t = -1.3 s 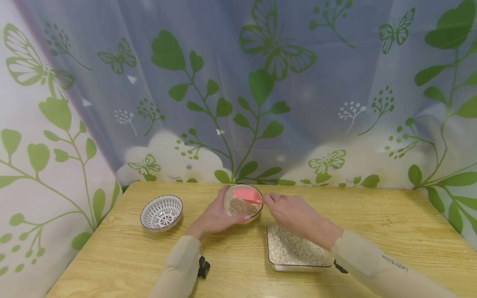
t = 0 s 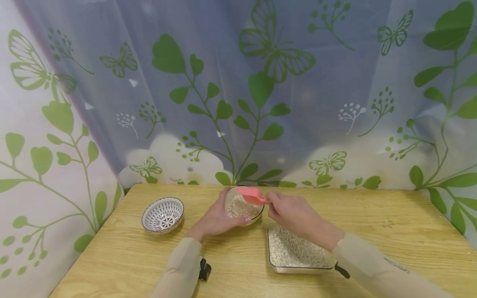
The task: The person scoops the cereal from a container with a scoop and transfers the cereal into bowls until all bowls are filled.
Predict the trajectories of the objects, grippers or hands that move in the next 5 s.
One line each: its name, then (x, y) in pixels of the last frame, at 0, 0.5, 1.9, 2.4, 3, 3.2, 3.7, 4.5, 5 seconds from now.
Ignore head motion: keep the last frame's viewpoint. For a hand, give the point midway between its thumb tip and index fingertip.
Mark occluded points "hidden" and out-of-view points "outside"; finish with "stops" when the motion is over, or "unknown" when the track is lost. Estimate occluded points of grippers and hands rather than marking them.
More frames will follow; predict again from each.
pink plastic scoop: (252, 195) (261, 199) (307, 224) (303, 234) (307, 244) (315, 244) (325, 237) (316, 241) (311, 242)
left hand: (240, 199) (239, 199) (268, 222) (282, 236) stops
right hand: (270, 204) (279, 206) (325, 222) (321, 231) (326, 238) (336, 236) (338, 231) (326, 233) (322, 236)

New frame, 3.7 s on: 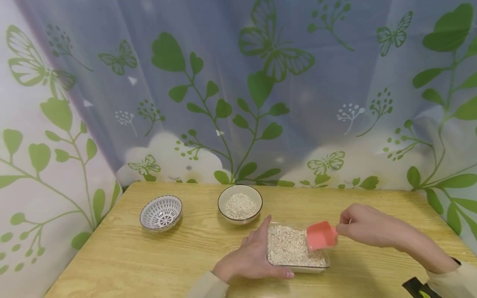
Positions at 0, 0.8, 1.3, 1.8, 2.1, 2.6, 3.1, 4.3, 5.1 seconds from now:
pink plastic scoop: (323, 236) (313, 240) (309, 241) (309, 244) (309, 245) (304, 245) (300, 246) (306, 239) (313, 226)
right hand: (335, 230) (324, 232) (320, 235) (322, 237) (324, 235) (316, 237) (312, 240) (329, 235) (334, 231)

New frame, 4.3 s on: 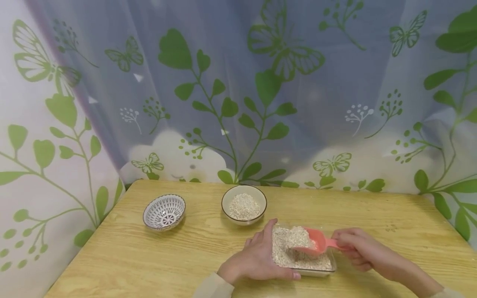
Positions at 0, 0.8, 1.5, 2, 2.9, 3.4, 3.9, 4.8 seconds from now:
pink plastic scoop: (312, 242) (319, 228) (318, 227) (318, 222) (309, 208) (296, 199) (283, 193) (257, 196)
left hand: (285, 237) (286, 238) (277, 236) (260, 221) (237, 195) (239, 192) (241, 196) (243, 198)
right hand: (335, 238) (341, 235) (340, 234) (341, 231) (331, 217) (321, 209) (305, 199) (275, 199)

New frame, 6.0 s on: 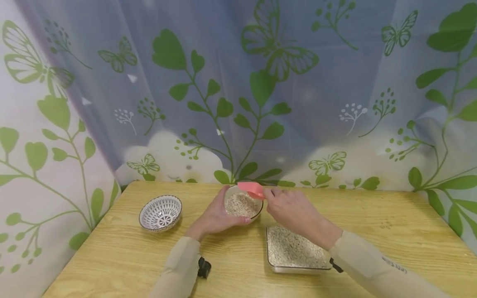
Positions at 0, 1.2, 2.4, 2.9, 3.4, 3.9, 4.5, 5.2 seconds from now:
pink plastic scoop: (252, 190) (269, 198) (310, 234) (322, 241) (326, 241) (325, 243) (318, 247) (310, 252)
left hand: (239, 199) (233, 199) (258, 217) (279, 235) stops
right hand: (270, 199) (290, 203) (333, 225) (335, 225) (331, 227) (323, 233) (325, 233) (322, 242)

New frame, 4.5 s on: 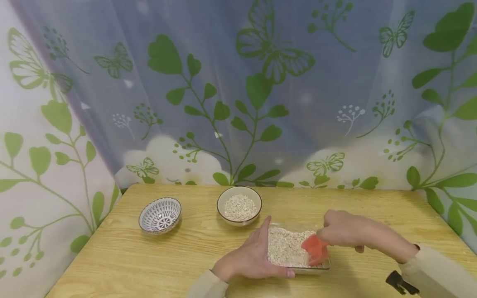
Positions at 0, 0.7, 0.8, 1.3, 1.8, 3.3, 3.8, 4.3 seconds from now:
pink plastic scoop: (315, 248) (308, 252) (307, 252) (306, 252) (307, 251) (309, 236) (308, 234) (311, 228)
right hand: (323, 234) (320, 242) (319, 242) (321, 243) (323, 243) (329, 242) (330, 241) (334, 236)

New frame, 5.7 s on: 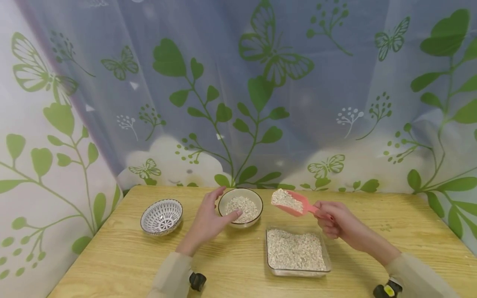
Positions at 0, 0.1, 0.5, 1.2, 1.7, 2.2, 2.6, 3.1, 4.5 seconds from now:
pink plastic scoop: (292, 203) (288, 200) (275, 195) (256, 198) (248, 206) (253, 194) (253, 195) (260, 192) (314, 246)
left hand: (234, 196) (235, 196) (238, 198) (237, 200) (238, 200) (237, 201) (237, 200) (239, 201) (254, 203)
right hand: (316, 212) (312, 209) (295, 200) (273, 200) (261, 206) (266, 202) (268, 203) (272, 200) (337, 243)

